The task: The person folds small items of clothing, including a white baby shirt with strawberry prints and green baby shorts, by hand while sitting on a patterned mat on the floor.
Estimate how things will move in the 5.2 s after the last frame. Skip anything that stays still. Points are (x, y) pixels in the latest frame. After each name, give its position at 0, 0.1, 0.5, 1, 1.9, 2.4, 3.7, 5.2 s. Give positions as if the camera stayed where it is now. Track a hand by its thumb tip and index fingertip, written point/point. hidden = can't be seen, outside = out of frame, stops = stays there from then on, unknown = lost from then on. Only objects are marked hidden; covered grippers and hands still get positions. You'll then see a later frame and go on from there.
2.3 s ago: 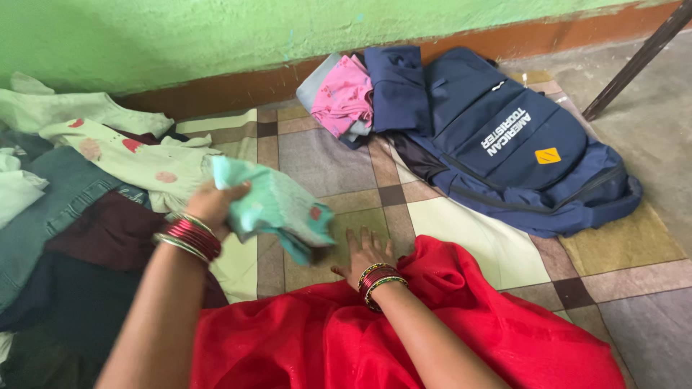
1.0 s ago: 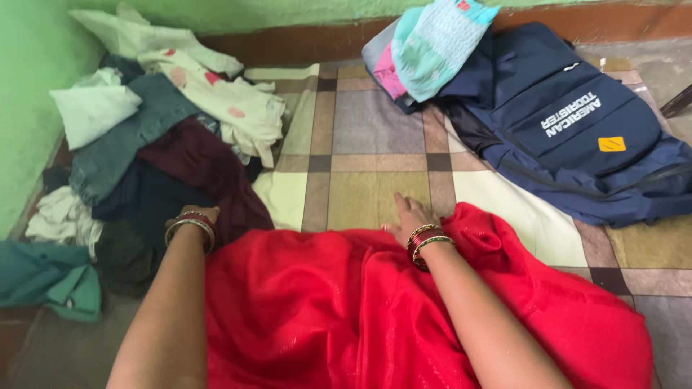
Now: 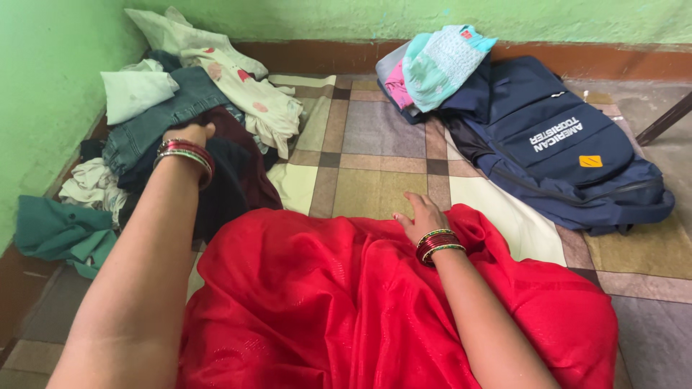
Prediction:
white baby shirt with strawberry prints: (251, 97) (251, 97) (251, 97) (251, 97) (256, 94) (316, 92) (410, 119) (367, 165)
left hand: (211, 127)/(190, 143) (214, 144)/(197, 157) (204, 157)/(173, 155) (296, 142)/(280, 133) (289, 136)/(285, 133) (328, 21)/(333, 9) outside/(260, 5) (321, 203)/(319, 198)
right hand: (396, 215)/(407, 191) (396, 215)/(407, 191) (394, 215)/(403, 195) (386, 209)/(392, 195) (381, 209)/(386, 191) (398, 207)/(409, 183) (588, 111)/(581, 102) (431, 221)/(430, 222)

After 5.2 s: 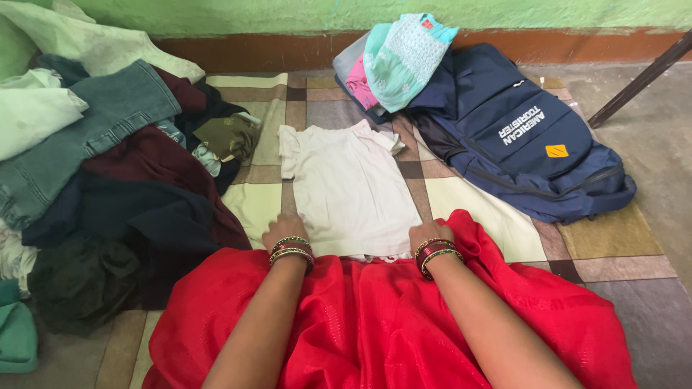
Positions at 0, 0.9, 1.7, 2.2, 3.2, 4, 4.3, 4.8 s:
white baby shirt with strawberry prints: (348, 189) (353, 180) (349, 180) (355, 178) (352, 177) (346, 195) (368, 197) (376, 201)
left hand: (297, 233)/(294, 227) (344, 189)/(321, 168) (388, 199)/(381, 174) (360, 170)/(346, 147) (337, 160)/(319, 141) (285, 201)/(293, 180) (296, 213)/(308, 197) (308, 211)/(307, 213)
right hand: (420, 241)/(418, 240) (381, 249)/(402, 197) (377, 230)/(397, 187) (375, 231)/(402, 185) (378, 234)/(402, 182) (333, 270)/(328, 268) (412, 277)/(413, 271) (428, 265)/(422, 257)

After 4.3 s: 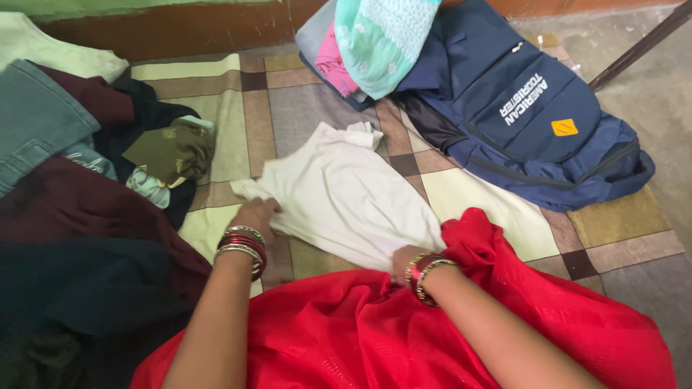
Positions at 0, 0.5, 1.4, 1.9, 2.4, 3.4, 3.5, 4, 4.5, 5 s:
white baby shirt with strawberry prints: (348, 200) (360, 207) (330, 175) (333, 179) (332, 179) (333, 190) (330, 193) (326, 191) stops
left hand: (267, 233)/(278, 210) (281, 230)/(279, 231) (292, 178)/(272, 151) (271, 176)/(233, 152) (264, 173)/(220, 152) (350, 208)/(346, 171) (328, 201)/(315, 166) (371, 219)/(366, 177) (330, 186)/(307, 151) (284, 168)/(249, 142)
right hand: (406, 281)/(406, 273) (426, 276)/(418, 264) (368, 236)/(371, 198) (380, 241)/(373, 216) (377, 227)/(373, 219) (371, 237)/(379, 189) (366, 249)/(383, 191) (368, 263)/(386, 191) (388, 227)/(378, 195) (385, 229)/(372, 200)

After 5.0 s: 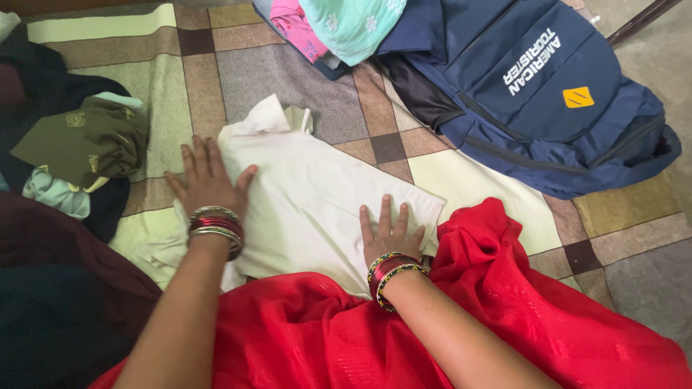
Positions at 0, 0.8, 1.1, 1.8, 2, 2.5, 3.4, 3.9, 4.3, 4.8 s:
white baby shirt with strawberry prints: (306, 200) (310, 201) (308, 201) (309, 200) (307, 200) (305, 203) (304, 204) (303, 206) (305, 207) (293, 222)
left hand: (255, 165)/(207, 132) (333, 187)/(323, 166) (292, 170)/(256, 126) (317, 177)/(296, 128) (266, 158)/(240, 121) (264, 145)/(257, 121) (259, 157)/(238, 109) (256, 138)/(250, 112) (276, 159)/(243, 129) (240, 173)/(234, 155)
right hand: (379, 242)/(364, 204) (359, 283)/(360, 201) (359, 282)/(359, 200) (357, 281)/(359, 201) (356, 232)/(376, 191) (372, 218)/(396, 188) (396, 206)/(387, 195) (394, 207)/(382, 195) (393, 210)/(385, 194) (390, 224)/(380, 209)

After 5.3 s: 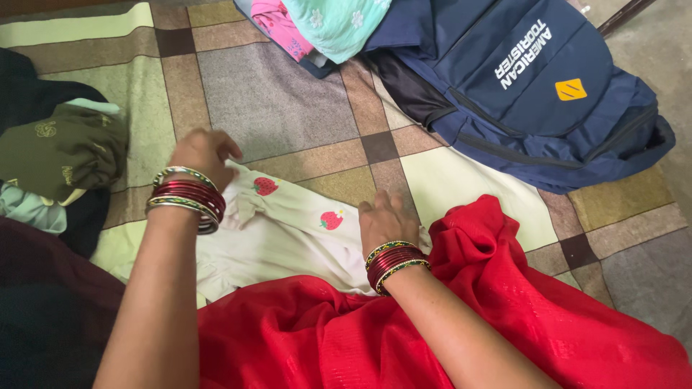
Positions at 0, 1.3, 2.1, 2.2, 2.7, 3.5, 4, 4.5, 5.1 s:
white baby shirt with strawberry prints: (281, 232) (277, 204) (274, 206) (272, 205) (271, 206) stops
left hand: (233, 164)/(236, 153) (209, 201)/(208, 187) (296, 168)/(251, 128) (262, 165)/(209, 134) (357, 202)/(339, 156) (346, 197)/(325, 150) (256, 154)/(212, 118) (261, 161)/(224, 129) (352, 200)/(333, 155)
right hand: (372, 223)/(368, 210) (379, 219)/(376, 200) (347, 237)/(372, 183) (347, 236)/(374, 182) (349, 237)/(371, 189) (348, 249)/(371, 188) (349, 257)/(370, 190) stops

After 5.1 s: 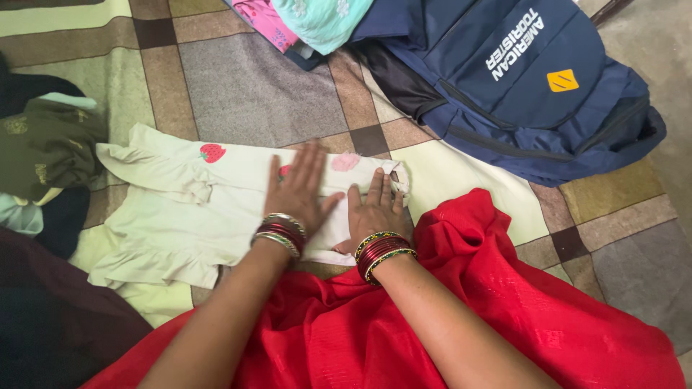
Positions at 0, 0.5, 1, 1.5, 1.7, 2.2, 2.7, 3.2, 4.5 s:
left hand: (342, 194)/(322, 147) (194, 144)/(137, 121) (271, 157)/(239, 118) (315, 167)/(292, 122) (309, 174)/(286, 128) (254, 148)/(215, 111) (202, 147)/(159, 116) (326, 178)/(309, 135) (189, 299)/(190, 262)
right hand: (340, 251)/(357, 182) (338, 253)/(357, 183) (336, 252)/(355, 183) (337, 251)/(356, 182) (337, 251)/(356, 182) (336, 252)/(355, 181) (335, 252)/(353, 182) (334, 252)/(352, 182) (348, 278)/(348, 257)

